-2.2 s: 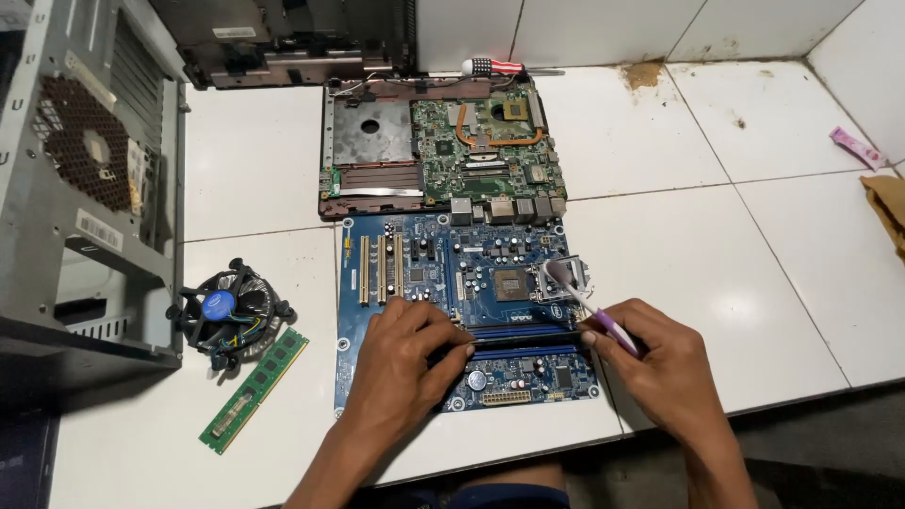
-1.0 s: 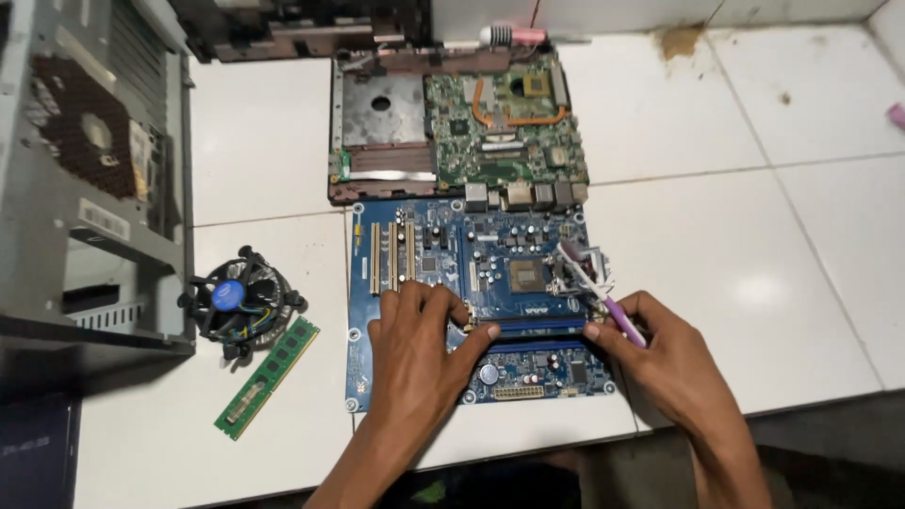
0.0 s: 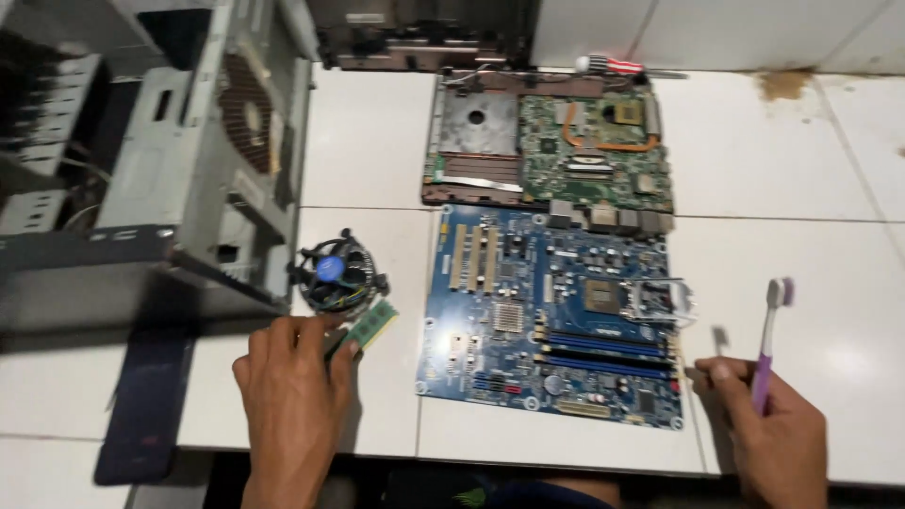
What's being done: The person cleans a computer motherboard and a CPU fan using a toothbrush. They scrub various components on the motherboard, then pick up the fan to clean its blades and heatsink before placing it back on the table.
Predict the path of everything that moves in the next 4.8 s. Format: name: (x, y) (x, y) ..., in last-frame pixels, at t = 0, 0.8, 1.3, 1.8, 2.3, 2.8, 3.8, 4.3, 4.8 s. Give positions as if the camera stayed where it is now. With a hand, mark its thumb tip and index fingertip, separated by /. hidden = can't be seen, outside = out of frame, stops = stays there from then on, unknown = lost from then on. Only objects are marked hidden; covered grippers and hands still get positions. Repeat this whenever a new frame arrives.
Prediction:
purple and white toothbrush: (765, 353) (691, 378) (677, 362) (669, 362) (690, 358) (688, 357) (692, 346) (706, 420) (609, 448)
green RAM stick: (353, 336) (549, 381) (594, 358) (610, 363) (621, 365) (620, 362) (607, 359) (600, 359) (600, 359)
left hand: (350, 351)/(338, 325) (517, 403)/(527, 379) (513, 355)/(519, 347) (564, 369)/(568, 352) (565, 360)/(566, 357) (564, 360)/(564, 358) (562, 355)/(532, 345) (511, 357)/(513, 317) (480, 367)/(485, 316)
right hand: (718, 368)/(705, 366) (642, 411)/(661, 353) (663, 382)/(668, 375) (665, 385)/(671, 370) (681, 381)/(685, 376) (680, 383)/(682, 372) (675, 366)/(687, 373) (740, 475)/(727, 426) outside/(625, 459)

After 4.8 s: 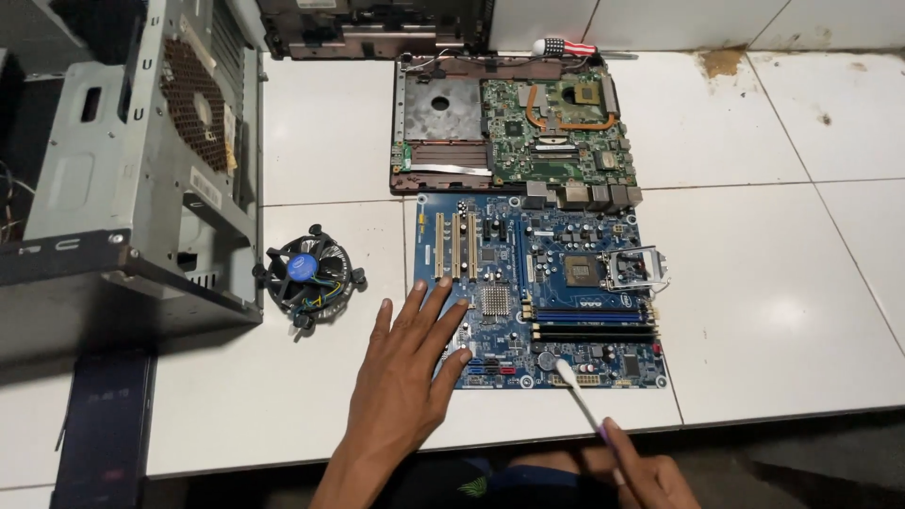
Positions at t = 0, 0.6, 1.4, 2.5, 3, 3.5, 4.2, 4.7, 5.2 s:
purple and white toothbrush: (593, 418) (525, 406) (497, 393) (534, 360) (559, 292) (545, 301) (583, 287) (574, 255) (588, 249)
left hand: (467, 354)/(467, 302) (458, 352)/(462, 297) (452, 352)/(448, 294) (457, 392)/(423, 309) stops
right hand: (615, 489)/(609, 427) (553, 465)/(540, 420) (519, 455)/(511, 408) (587, 398)/(544, 349) (608, 325)/(573, 289) (593, 315)/(560, 293) (627, 288)/(594, 271) (622, 259)/(585, 244) (636, 268)/(595, 248)

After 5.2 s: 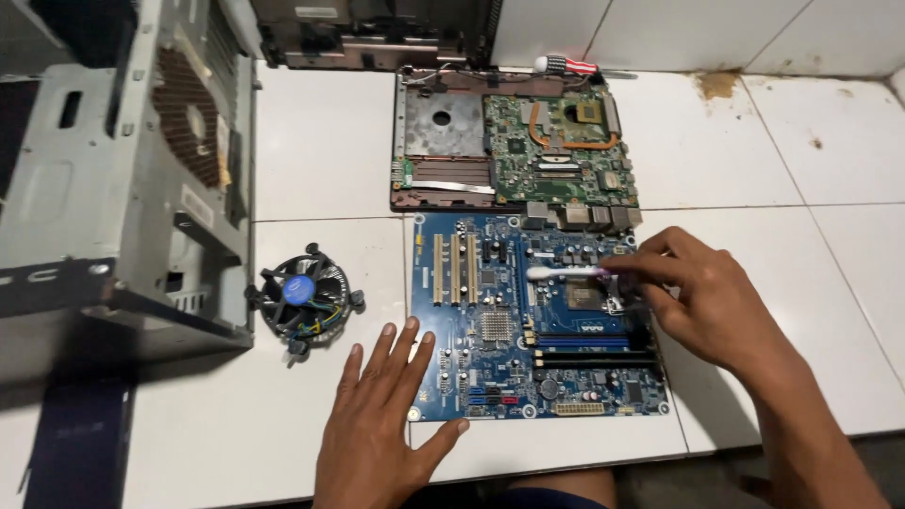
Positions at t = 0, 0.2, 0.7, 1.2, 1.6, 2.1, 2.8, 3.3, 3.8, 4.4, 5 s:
purple and white toothbrush: (594, 271) (633, 301) (597, 341) (643, 313) (642, 326) (667, 325) (743, 302) (629, 279) (580, 318) (472, 292) (537, 355)
right hand: (643, 292)/(601, 272) (680, 327)/(644, 300) (603, 399)/(603, 338) (677, 374)/(652, 319) (708, 372)/(668, 324) (721, 362)/(689, 318) (798, 329)/(758, 301) (680, 318)/(654, 278) (586, 353)/(591, 318) (484, 342)/(485, 311) (561, 409)/(563, 370)

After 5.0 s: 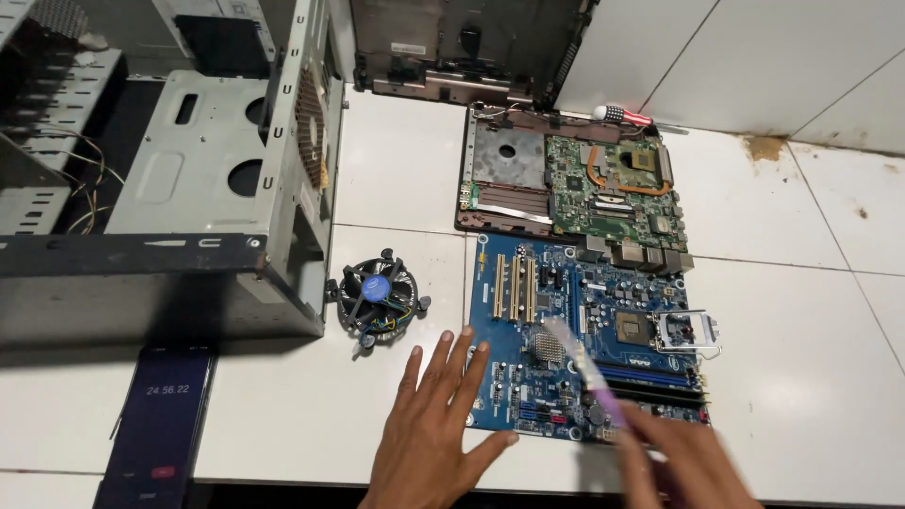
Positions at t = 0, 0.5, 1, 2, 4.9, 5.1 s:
purple and white toothbrush: (595, 382) (663, 439) (573, 380) (543, 434) (594, 458) (567, 475)
CPU fan with heatsink: (379, 297) (399, 296) (561, 354) (561, 393) (596, 399) (560, 378)
left hand: (518, 433)/(487, 342) (423, 321)/(415, 245) (519, 327)/(565, 284) (550, 374)/(571, 321) (593, 405)/(611, 363) (549, 405)/(527, 308)
right hand: (617, 436)/(621, 399) (678, 480)/(672, 450) (592, 443)/(589, 386) (559, 476)/(556, 453) outside/(593, 445) (583, 475)/(578, 485)

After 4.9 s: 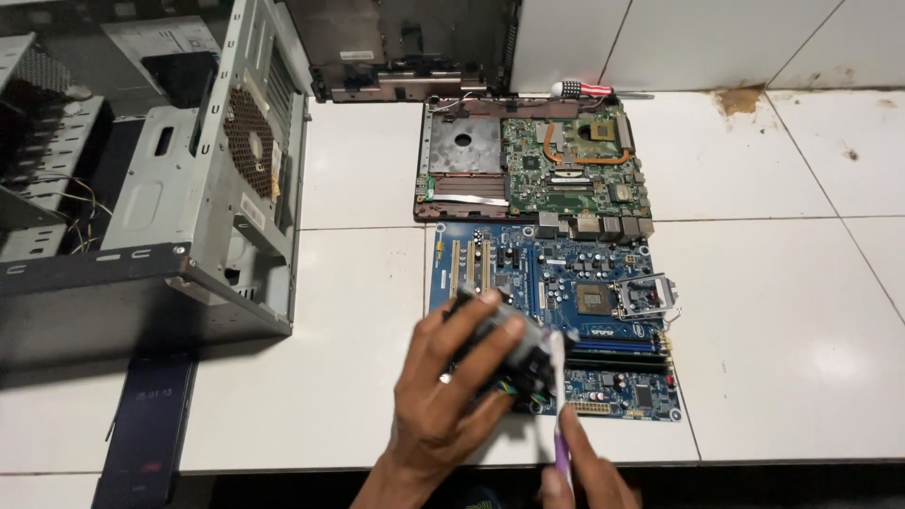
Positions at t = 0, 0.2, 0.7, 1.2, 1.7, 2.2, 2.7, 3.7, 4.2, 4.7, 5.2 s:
purple and white toothbrush: (560, 427) (547, 448) (565, 377) (552, 413) (554, 389) (545, 398) (522, 401) (624, 374) (544, 379) (542, 378) (534, 380)
CPU fan with heatsink: (503, 361) (476, 345) (465, 367) (449, 382) (450, 376) (439, 361) (440, 370) (546, 397) (470, 347) (471, 344) (476, 337)
left hand: (507, 367)/(502, 322) (468, 372)/(427, 281) (446, 383)/(468, 275) (455, 425)/(468, 300) (431, 411)/(449, 284) (407, 380)/(441, 304) (415, 393)/(445, 314) (524, 457)/(538, 337) (488, 359)/(452, 301) (477, 358)/(439, 300) (479, 347)/(450, 285)
right hand: (545, 477)/(559, 414) (563, 447)/(559, 456) (585, 432)/(582, 374) (590, 450)/(566, 411) (574, 447)/(566, 399) (549, 451)/(550, 395) (540, 448)/(529, 398) (554, 424)/(587, 353) (547, 441)/(545, 381) (537, 439)/(549, 381) (539, 431)/(539, 381)

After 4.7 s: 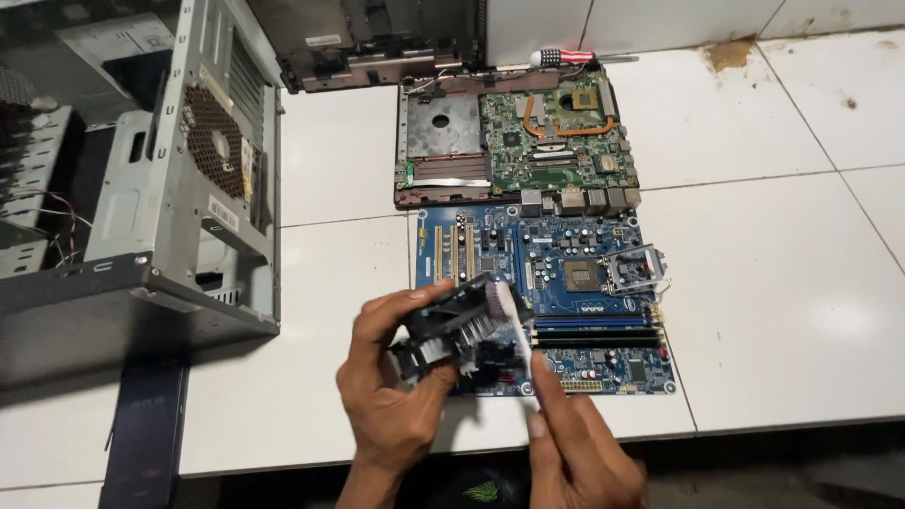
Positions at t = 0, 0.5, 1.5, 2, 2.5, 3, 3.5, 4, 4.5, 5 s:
purple and white toothbrush: (529, 365) (520, 368) (504, 393) (507, 398) (487, 408) (535, 374) (532, 362) (511, 352) (525, 362) (520, 401)
CPU fan with heatsink: (450, 336) (456, 328) (456, 320) (438, 327) (434, 325) (451, 324) (450, 318) (450, 317) (458, 352) (461, 369)
left hand: (458, 350)/(413, 294) (462, 338)/(425, 277) (450, 351)/(425, 288) (437, 352)/(421, 302) (445, 338)/(423, 280) (460, 345)/(430, 282) (455, 340)/(424, 283) (453, 335)/(423, 291) (432, 328)/(429, 279) (423, 311)/(459, 305)
right hand: (527, 426)/(535, 368) (528, 419)/(523, 369) (525, 426)/(523, 382) (530, 421)/(518, 372) (510, 433)/(494, 400) (542, 415)/(542, 368) (539, 411)/(541, 364) (514, 407)/(513, 359) (523, 415)/(523, 376) (552, 423)/(522, 390)

